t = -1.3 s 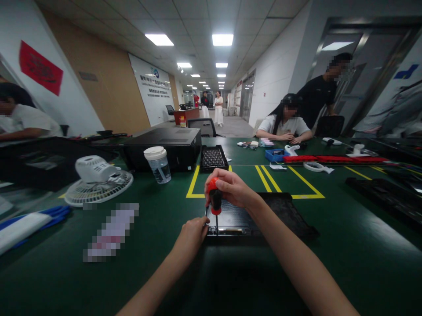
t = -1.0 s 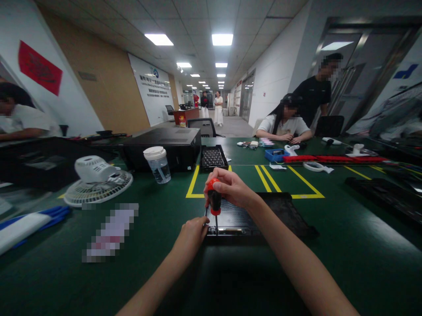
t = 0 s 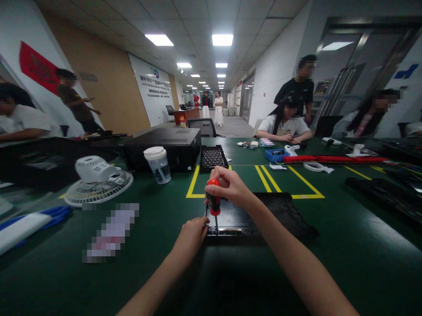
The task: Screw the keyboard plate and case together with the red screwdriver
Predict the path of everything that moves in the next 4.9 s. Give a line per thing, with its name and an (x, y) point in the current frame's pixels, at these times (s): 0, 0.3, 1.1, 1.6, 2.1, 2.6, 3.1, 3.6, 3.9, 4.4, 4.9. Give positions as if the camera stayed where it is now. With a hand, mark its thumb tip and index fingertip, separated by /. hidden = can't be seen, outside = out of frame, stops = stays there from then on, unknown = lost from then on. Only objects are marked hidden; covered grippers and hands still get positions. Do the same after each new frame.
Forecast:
right hand: (207, 190)/(216, 185) (205, 189)/(216, 185) (205, 181)/(220, 183) (207, 178)/(224, 183) (208, 177)/(224, 185) (206, 178)/(220, 185) (204, 180)/(207, 178) (217, 174)/(204, 183) (220, 175)/(210, 186) (224, 177)/(212, 184) (222, 181)/(211, 184)

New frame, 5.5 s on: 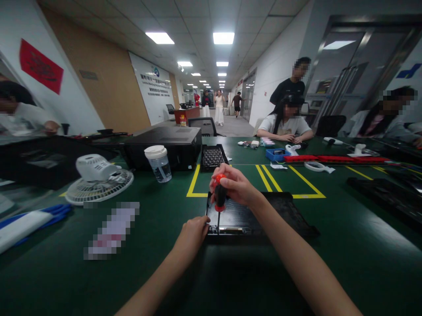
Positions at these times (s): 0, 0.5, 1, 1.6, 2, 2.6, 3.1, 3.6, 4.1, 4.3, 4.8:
right hand: (221, 181)/(220, 178) (217, 186)/(218, 181) (212, 188)/(220, 184) (209, 186)/(221, 184) (209, 184)/(222, 183) (212, 177)/(227, 183) (214, 176)/(228, 185) (213, 176)/(225, 184) (211, 179)/(219, 175) (208, 182)/(210, 182) (227, 173)/(220, 186)

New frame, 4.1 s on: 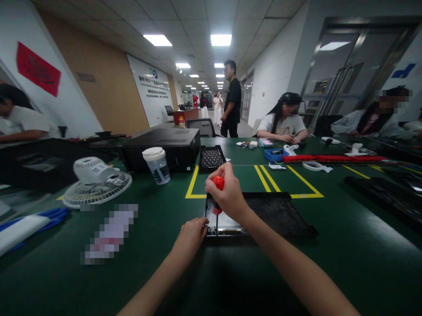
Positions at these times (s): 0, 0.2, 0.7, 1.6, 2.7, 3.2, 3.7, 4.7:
right hand: (207, 181)/(216, 176) (204, 184)/(206, 184) (223, 174)/(216, 188) (219, 178)/(210, 190) (216, 181)/(210, 188) (215, 183)/(214, 186) (212, 184)/(215, 185) (208, 184)/(216, 184)

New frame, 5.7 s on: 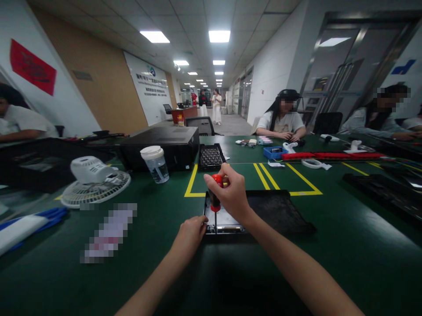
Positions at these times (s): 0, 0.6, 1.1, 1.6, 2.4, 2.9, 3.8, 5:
right hand: (206, 177)/(222, 184) (203, 180)/(207, 181) (218, 176)/(207, 181) (218, 171)/(215, 184) (208, 175)/(206, 190) (209, 175)/(206, 191) (207, 175)/(203, 190) (208, 174)/(203, 188)

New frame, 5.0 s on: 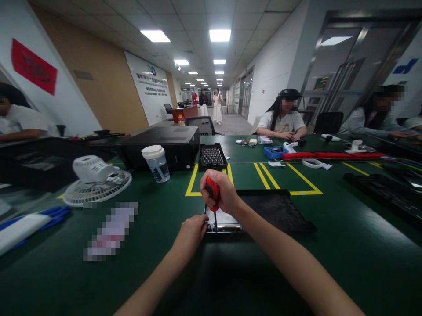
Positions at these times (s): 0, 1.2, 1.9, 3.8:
red and black screwdriver: (213, 196) (212, 194) (282, 187) (306, 230)
black keyboard case tray: (255, 212) (254, 212) (251, 213) (241, 195)
left hand: (206, 223)/(210, 221) (205, 222)/(209, 220) (203, 223)/(207, 222) (227, 261)/(228, 257)
right hand: (209, 173)/(204, 187) (208, 173)/(203, 185) (264, 191)/(274, 193) (266, 227)/(264, 227)

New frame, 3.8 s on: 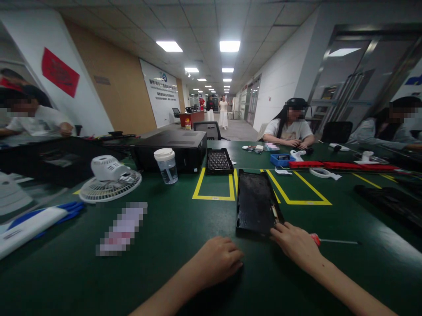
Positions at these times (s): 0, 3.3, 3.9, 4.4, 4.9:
red and black screwdriver: (318, 240) (397, 286) (321, 275) (281, 265) (254, 251)
black keyboard case tray: (257, 201) (247, 164) stops
black keyboard plate with cable: (394, 207) (377, 235) (296, 244) (260, 251) (240, 237)
left hand: (240, 264)/(240, 261) (234, 264)/(235, 258) (227, 257)/(236, 246) (229, 278)/(241, 237) (217, 269)/(227, 231)
right hand: (277, 235)/(274, 235) (385, 284)/(376, 272) (274, 265)/(273, 262) (239, 267)/(236, 256) (218, 259)/(217, 245)

